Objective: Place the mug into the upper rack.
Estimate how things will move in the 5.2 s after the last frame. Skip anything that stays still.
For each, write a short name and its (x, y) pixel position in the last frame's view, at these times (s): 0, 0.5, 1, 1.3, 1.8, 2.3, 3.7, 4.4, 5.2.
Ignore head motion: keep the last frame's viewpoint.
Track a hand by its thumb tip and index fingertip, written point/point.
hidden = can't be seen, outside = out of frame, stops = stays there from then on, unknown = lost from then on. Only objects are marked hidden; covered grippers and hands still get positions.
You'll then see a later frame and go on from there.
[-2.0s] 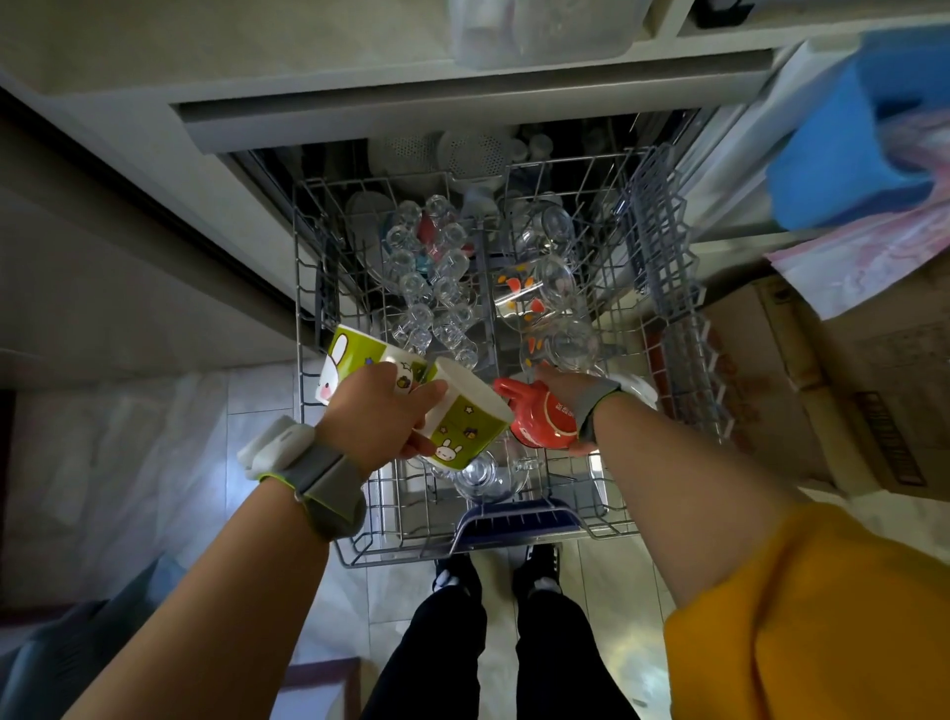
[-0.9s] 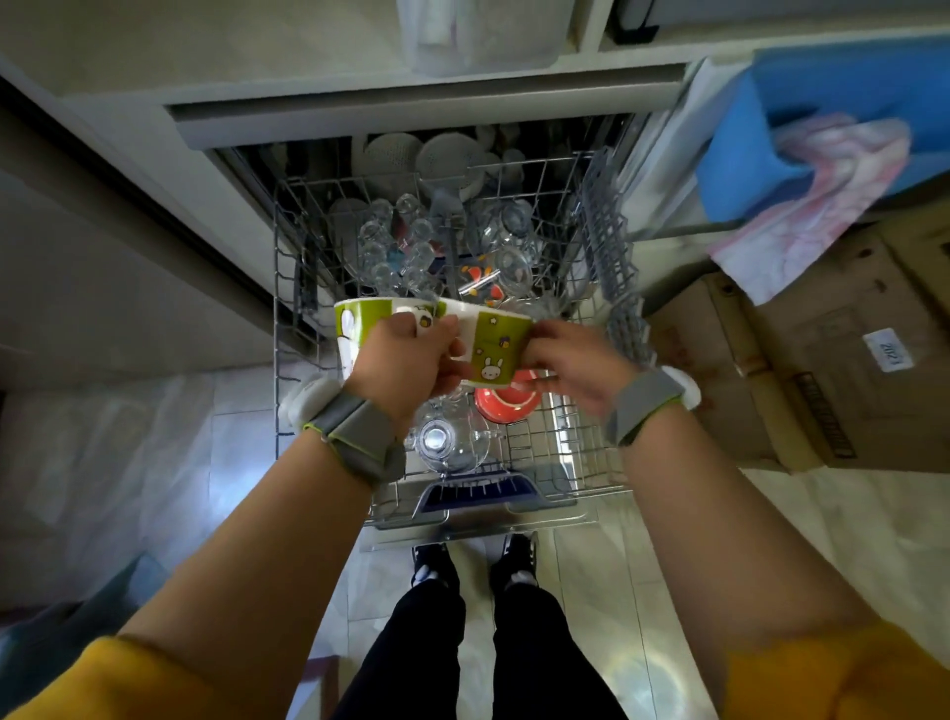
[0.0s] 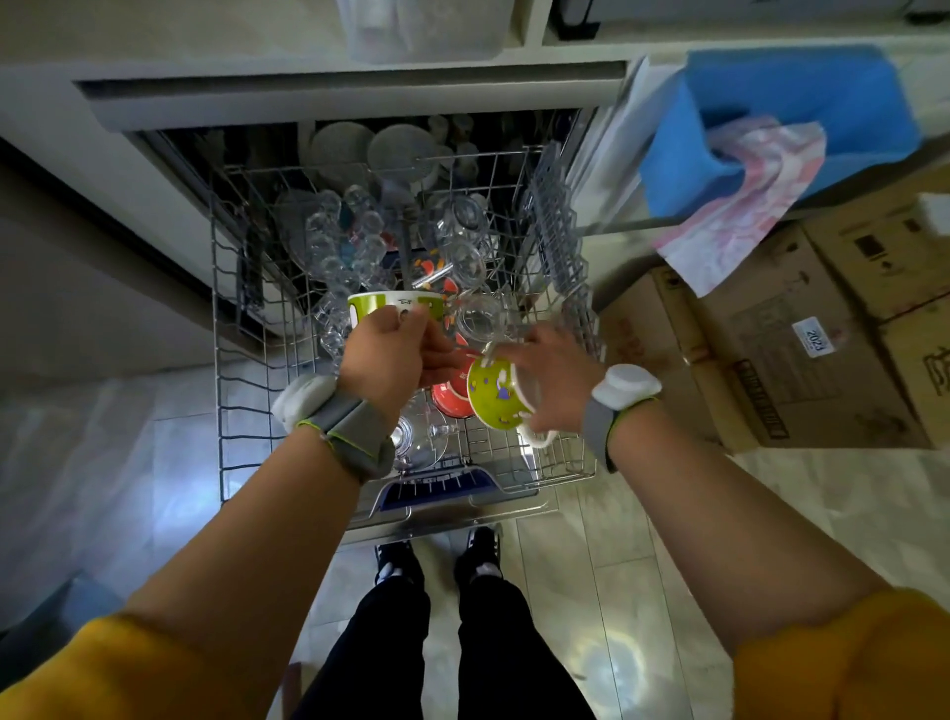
green and white bunny mug: (502, 392) (498, 436) (491, 445) (498, 445) (493, 432) (490, 432) (487, 442) (449, 443) (285, 479)
green and white bunny mug: (395, 315) (408, 326) (416, 325) (417, 324) (400, 321) (403, 323) (398, 333) (304, 325) (144, 383)
left hand: (418, 305)/(441, 335) (428, 319)/(443, 345) (436, 320)/(451, 346) (435, 320)/(450, 345) (416, 315)/(430, 340) (417, 318)/(432, 340) (411, 325)/(425, 348) (310, 306)/(320, 325) (150, 361)/(158, 382)
right hand: (529, 415)/(497, 342) (529, 438)/(480, 394) (527, 464)/(487, 424) (531, 464)/(489, 406) (525, 447)/(483, 393) (523, 477)/(486, 419) (501, 461)/(471, 411) (475, 463)/(431, 398) (262, 486)/(309, 428)

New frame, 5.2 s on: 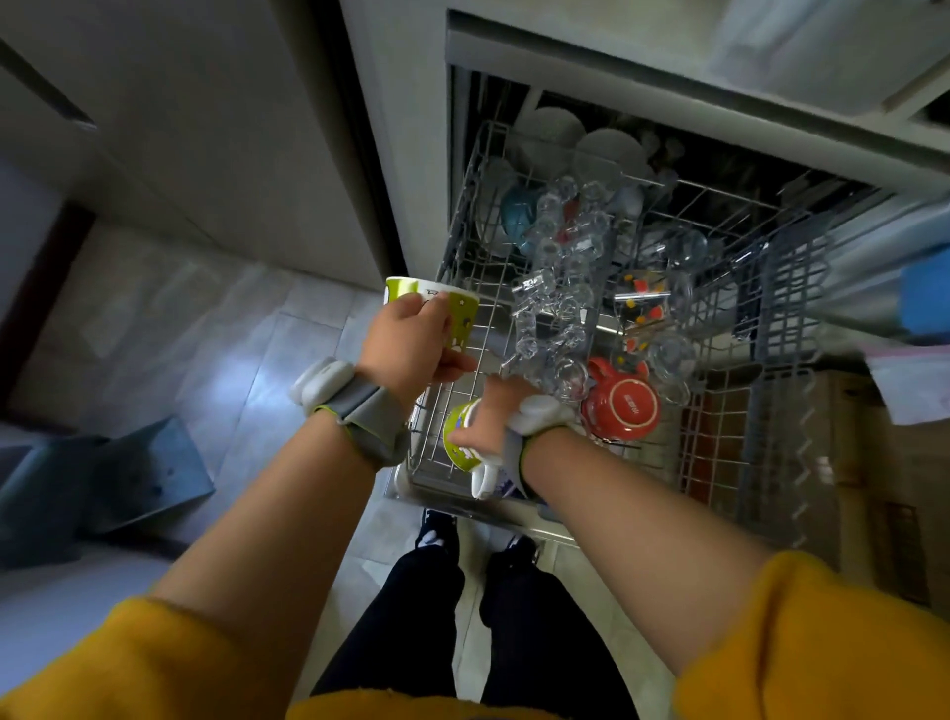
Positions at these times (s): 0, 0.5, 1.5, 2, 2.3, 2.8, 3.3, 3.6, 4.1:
green and white bunny mug: (468, 436) (468, 449) (462, 452) (463, 443) (463, 443) (463, 443) (499, 457) stops
green and white bunny mug: (433, 310) (420, 318) (398, 329) (404, 321) (437, 327) (458, 335) (546, 331) (642, 344) (735, 380)
left hand: (444, 292)/(448, 314) (430, 300)/(433, 323) (411, 315)/(414, 337) (417, 307)/(421, 328) (449, 314)/(451, 337) (471, 325)/(472, 348) (555, 328)/(547, 365) (671, 369)/(654, 406) (751, 440)/(737, 435)
right hand: (444, 434)/(487, 396) (458, 410)/(496, 393) (477, 411)/(505, 425) (457, 430)/(485, 427) unknown

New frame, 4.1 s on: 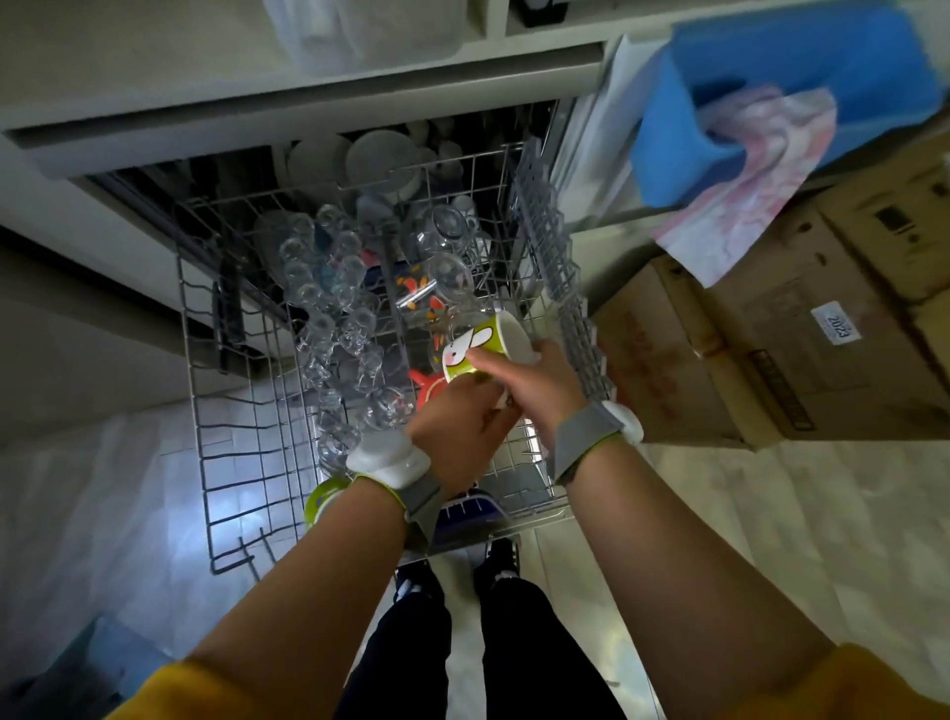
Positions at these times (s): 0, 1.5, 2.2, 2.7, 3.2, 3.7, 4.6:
red ceramic mug: (432, 390) (467, 406) (460, 408) (453, 439) stops
green and white bunny mug: (487, 349) (549, 443) (523, 426) (506, 427) (513, 375) (508, 434) (498, 460)
left hand: (516, 403)/(513, 399) (465, 439)/(453, 355) (450, 431)/(458, 355) (485, 466)/(485, 368) (527, 363)/(517, 341) (540, 395)/(508, 392) (496, 473)/(491, 422)
right hand: (460, 350)/(497, 349) (531, 471)/(564, 406) (514, 456)/(545, 376) (508, 428)/(502, 424) (558, 340)/(548, 350) (494, 461)/(527, 381) (489, 497)/(521, 422)

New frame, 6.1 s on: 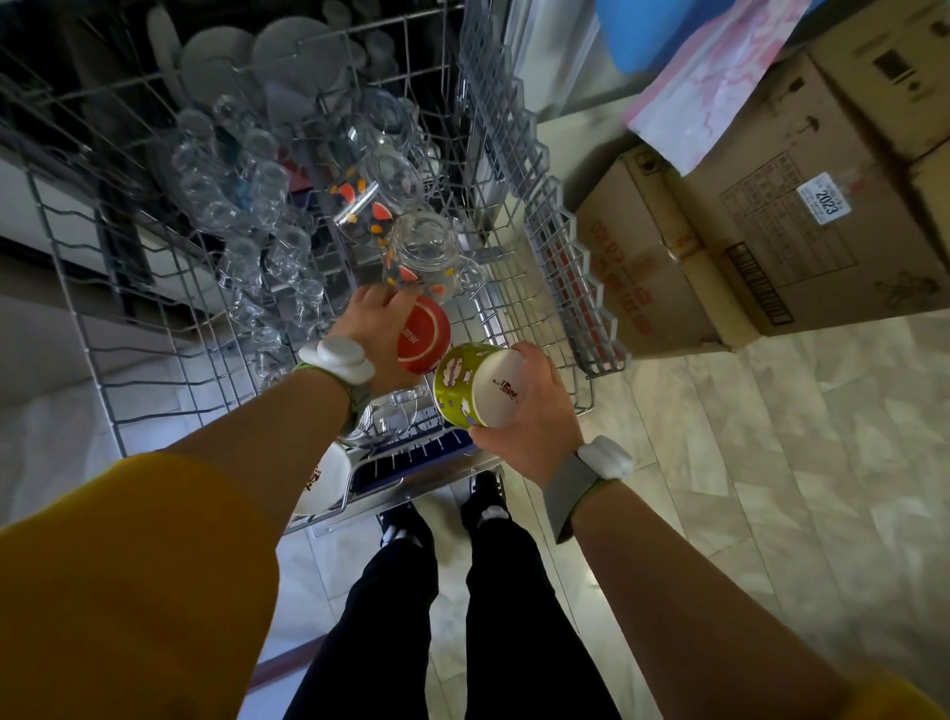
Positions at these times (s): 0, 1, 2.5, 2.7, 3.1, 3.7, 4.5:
red ceramic mug: (420, 334) (396, 291) (144, 261) (149, 255) (177, 269) (252, 285) (496, 359)
green and white bunny mug: (481, 386) (506, 321) (408, 339) (409, 338) (405, 336) (419, 335) hidden
left hand: (423, 379)/(417, 285) (432, 340)/(382, 249) (346, 320)/(290, 230) (339, 317)/(283, 231) (345, 336)/(280, 244) (370, 342)/(303, 246) (488, 389)/(488, 271)
right hand: (474, 427)/(511, 346) (489, 354)/(545, 277) (457, 308)/(399, 344) (468, 309)/(405, 347) (458, 334)/(399, 346) (465, 353)/(433, 297) (474, 385)/(479, 273)

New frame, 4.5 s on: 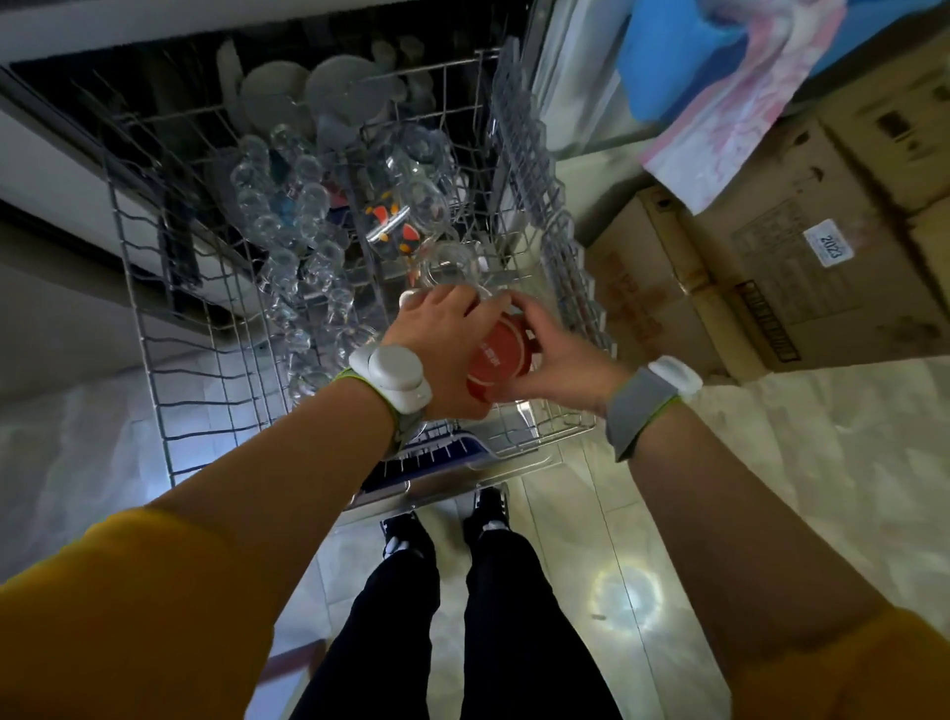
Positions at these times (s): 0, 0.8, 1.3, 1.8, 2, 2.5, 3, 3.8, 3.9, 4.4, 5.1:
red ceramic mug: (497, 358) (497, 416) (507, 405) (508, 414) (501, 407) (491, 399) (487, 402) (490, 402) (487, 399) (478, 390) (476, 391)
left hand: (496, 399)/(503, 292) (484, 460)/(507, 362) (488, 444)/(531, 371) (494, 433)/(532, 369) (476, 437)/(492, 360) (435, 387)/(449, 341) (455, 373)/(434, 275) (458, 357)/(403, 333) (452, 357)/(403, 326) (455, 350)/(405, 323) (436, 356)/(398, 347)
right hand: (483, 394)/(495, 293) (482, 393)/(517, 406) (512, 399)/(545, 412) (485, 423)/(516, 405) (475, 424)/(521, 391) (465, 431)/(520, 375) (463, 434)/(521, 376) (467, 432)/(526, 373) (464, 429)/(524, 371) (455, 411)/(512, 364) (451, 417)/(517, 372)

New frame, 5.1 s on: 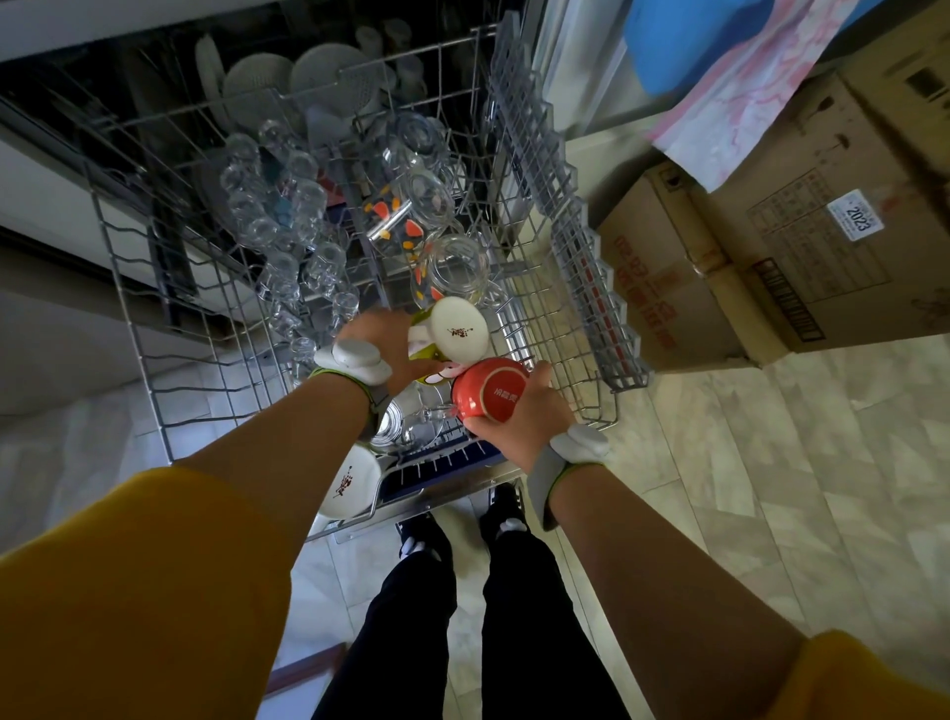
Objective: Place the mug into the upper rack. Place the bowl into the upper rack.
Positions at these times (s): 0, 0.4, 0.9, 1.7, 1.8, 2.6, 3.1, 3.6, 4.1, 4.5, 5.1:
red ceramic mug: (491, 392) (487, 398) (487, 396) (558, 461) hidden hidden hidden hidden hidden hidden hidden
green and white bunny mug: (450, 336) (451, 337) (460, 336) (426, 360) (426, 360) hidden hidden hidden hidden hidden hidden
left hand: (447, 357)/(406, 351) (444, 361)/(411, 307) (425, 355)/(455, 341) (799, 418)/(772, 387) outside unknown
right hand: (467, 419)/(532, 368) (494, 423)/(526, 372) (492, 436)/(489, 403) (750, 420)/(739, 408) (902, 506)/(887, 489) unknown

